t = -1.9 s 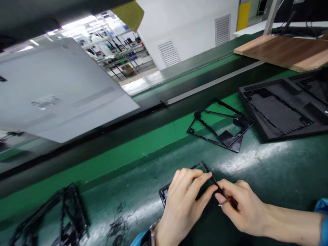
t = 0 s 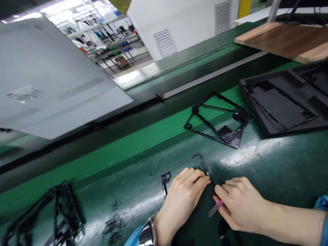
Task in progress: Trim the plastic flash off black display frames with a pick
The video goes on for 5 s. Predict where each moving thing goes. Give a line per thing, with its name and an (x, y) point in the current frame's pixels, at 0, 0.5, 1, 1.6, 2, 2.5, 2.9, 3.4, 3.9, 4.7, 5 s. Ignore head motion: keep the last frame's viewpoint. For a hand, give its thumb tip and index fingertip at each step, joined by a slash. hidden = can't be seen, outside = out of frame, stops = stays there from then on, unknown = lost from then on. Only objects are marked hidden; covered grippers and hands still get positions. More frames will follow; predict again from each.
left hand: (208, 180)/(210, 182) (205, 180)/(208, 177) (205, 180)/(209, 178) (204, 180)/(208, 177) (204, 179)/(209, 180) (207, 179)/(209, 176) (208, 180)/(210, 181) (208, 181)/(209, 178) (208, 181)/(210, 183) (201, 179)/(203, 184) (193, 174)/(196, 177)

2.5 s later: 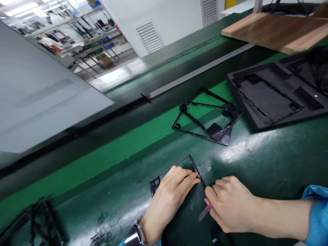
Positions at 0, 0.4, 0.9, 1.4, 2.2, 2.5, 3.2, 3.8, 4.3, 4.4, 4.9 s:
left hand: (197, 181)/(200, 177) (198, 181)/(201, 182) (198, 183)/(200, 179) (198, 182)/(200, 184) (192, 181)/(194, 186) (183, 176)/(186, 179) (197, 185)/(199, 182) (197, 179)/(197, 181) (197, 183)/(201, 183) (196, 183)/(200, 182) (199, 180)/(202, 183)

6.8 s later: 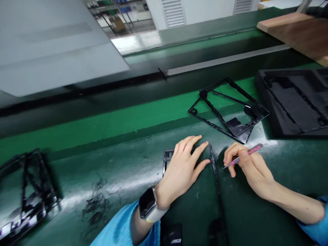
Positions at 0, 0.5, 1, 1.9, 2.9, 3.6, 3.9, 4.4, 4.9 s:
pink-handled metal pick: (243, 156) (233, 159) (232, 160) (231, 161) (218, 188) (217, 192) (218, 192) (221, 182) (221, 183)
left hand: (206, 159)/(209, 145) (212, 158)/(209, 144) (211, 158)/(209, 144) (211, 158)/(209, 145) (203, 151)/(199, 141) (212, 173)/(214, 178) (208, 172)/(213, 180) (211, 177)/(214, 187) (208, 174)/(214, 183)
right hand: (237, 150)/(226, 166) (221, 164)/(222, 168) (222, 165)/(223, 170) (222, 165)/(224, 171) (214, 192)/(224, 200) (216, 197)/(229, 204) (216, 197)/(226, 203) (220, 186)/(227, 197) (221, 185)/(229, 198)

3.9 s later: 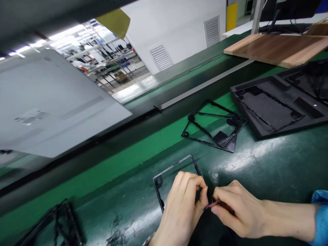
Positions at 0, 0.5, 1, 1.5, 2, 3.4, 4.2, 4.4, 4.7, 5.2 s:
black plastic display frame: (190, 213) (190, 212) (189, 210) (196, 204) (201, 212) (200, 214) stops
pink-handled metal pick: (215, 204) (216, 193) (216, 194) (218, 184) (220, 172) (220, 169) stops
left hand: (201, 186)/(205, 192) (203, 190)/(205, 198) (199, 188)/(203, 194) (199, 184)/(202, 189) (197, 178)/(205, 180) (221, 194)/(212, 164) stops
right hand: (213, 208)/(225, 212) (214, 197)/(225, 207) (215, 196)/(226, 206) (217, 187)/(225, 203) (221, 176)/(226, 190) (218, 171)/(215, 178) stops

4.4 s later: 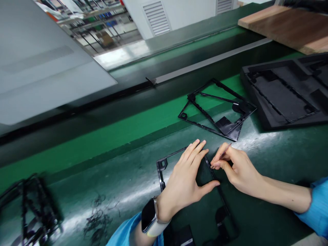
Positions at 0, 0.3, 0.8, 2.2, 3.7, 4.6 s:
pink-handled metal pick: (222, 156) (222, 156) (223, 156) (222, 157) (228, 150) (219, 184)
left hand: (217, 182)/(211, 152) (218, 182)/(212, 152) (217, 182)/(211, 153) (218, 183)/(212, 153) (217, 183)/(211, 157) (202, 174)/(207, 175)
right hand: (218, 159)/(217, 165) (218, 159)/(216, 165) (219, 159)/(217, 165) (219, 161)/(218, 166) (220, 154)/(219, 157) (211, 184)/(223, 195)

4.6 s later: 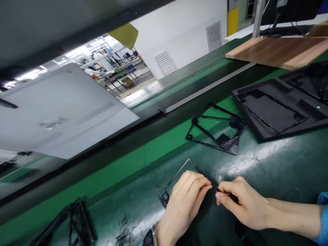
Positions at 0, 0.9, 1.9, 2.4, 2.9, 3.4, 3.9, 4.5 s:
black plastic display frame: (200, 212) (201, 219) (195, 206) (198, 197) (199, 198) (197, 208) (195, 210) (196, 211)
pink-handled metal pick: (223, 195) (227, 203) (225, 200) (227, 191) (227, 195) (229, 209) stops
left hand: (207, 186)/(211, 187) (204, 192)/(211, 201) (202, 187)/(205, 194) (197, 188)/(202, 193) (204, 186)/(209, 183) (205, 204)/(214, 190) (204, 207)/(214, 190) (207, 203)/(216, 191)
right hand: (216, 196)/(228, 206) (218, 202)/(232, 210) (217, 199)/(232, 208) (219, 190)/(232, 204) (218, 194)/(235, 206) (220, 207)/(232, 215) (222, 208)/(233, 217) (222, 208)/(233, 217)

